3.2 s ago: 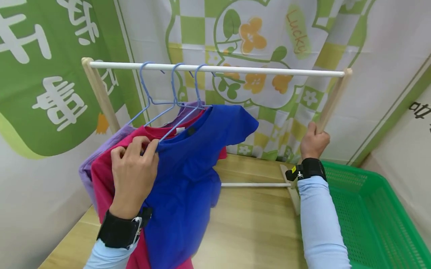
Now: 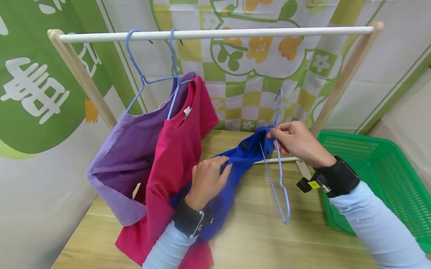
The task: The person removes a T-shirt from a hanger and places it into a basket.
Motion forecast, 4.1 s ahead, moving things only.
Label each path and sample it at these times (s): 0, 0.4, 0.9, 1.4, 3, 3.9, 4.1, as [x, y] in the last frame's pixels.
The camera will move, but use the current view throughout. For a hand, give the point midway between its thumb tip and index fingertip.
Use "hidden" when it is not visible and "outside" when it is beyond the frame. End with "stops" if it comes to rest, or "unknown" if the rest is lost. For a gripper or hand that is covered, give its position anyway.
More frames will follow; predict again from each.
blue T-shirt: [232, 172] [230, 173] [230, 174] [229, 175] [265, 198] [362, 184] [355, 191]
blue wire hanger: [276, 164] [328, 176] [356, 98] [296, 110] stops
left hand: [224, 160] [217, 158] [217, 160] [215, 160] [263, 184] [313, 180] [269, 171]
right hand: [262, 135] [304, 148] [320, 62] [282, 84] [266, 187] [368, 170] [341, 148]

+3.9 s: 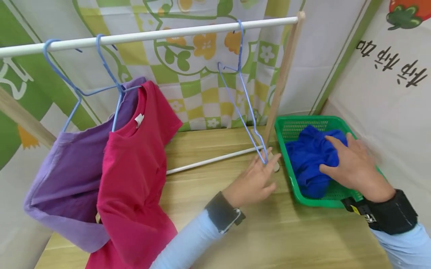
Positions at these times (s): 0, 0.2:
blue T-shirt: [313, 161] [308, 168]
left hand: [271, 165] [230, 164]
right hand: [317, 147] [292, 131]

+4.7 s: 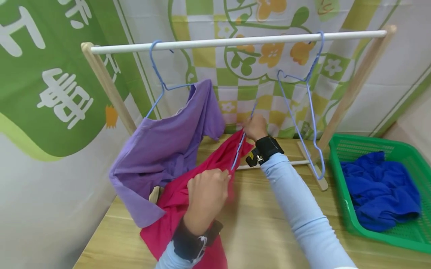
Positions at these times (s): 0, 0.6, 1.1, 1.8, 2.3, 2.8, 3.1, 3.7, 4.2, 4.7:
red T-shirt: [185, 194] [213, 199] [211, 198] [213, 195] [211, 200] [209, 201] [208, 204] [190, 205] [200, 202] [254, 218]
blue wire hanger: [242, 142] [269, 184] [303, 196] [297, 113] [294, 124] [278, 115] stops
left hand: [221, 177] [214, 158] [213, 160] [212, 160] [210, 161] [207, 164] [208, 176] [212, 183] [228, 186] [270, 194]
right hand: [241, 123] [252, 158] [278, 168] [277, 77] [274, 102] unknown

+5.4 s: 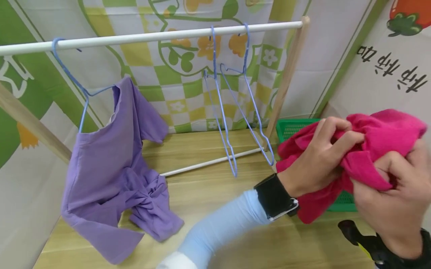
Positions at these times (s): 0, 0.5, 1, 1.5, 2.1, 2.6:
red T-shirt: [354, 153] [325, 163] [321, 162] stops
purple T-shirt: [111, 168] [111, 168] [111, 168] [111, 168] [119, 153] [135, 163]
blue wire hanger: [92, 106] [92, 106] [92, 106] [92, 106] [88, 98] [117, 121]
left hand: [349, 146] [286, 165] [204, 161] [79, 150] [49, 136] [77, 163]

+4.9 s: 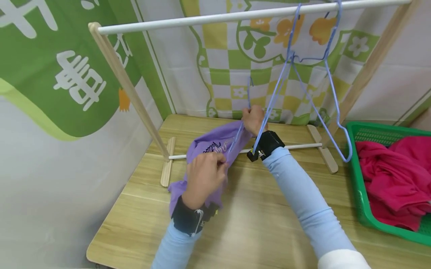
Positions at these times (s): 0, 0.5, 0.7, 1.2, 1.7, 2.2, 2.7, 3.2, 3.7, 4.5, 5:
purple T-shirt: [209, 153] [210, 154] [208, 158] [209, 156] [215, 163] [213, 163] [213, 160] [213, 162] [211, 165] [211, 165] [219, 175]
blue wire hanger: [240, 133] [248, 140] [249, 143] [255, 146] [266, 173] [281, 196] [275, 99] [256, 101] [245, 101] stops
left hand: [221, 162] [228, 178] [223, 183] [220, 181] [209, 151] [205, 150] [202, 152] [198, 154] [194, 150] [197, 165] [215, 171]
right hand: [238, 115] [243, 120] [244, 121] [242, 127] [247, 164] [257, 177] [241, 58] [240, 73] [225, 176] [211, 156] [214, 169]

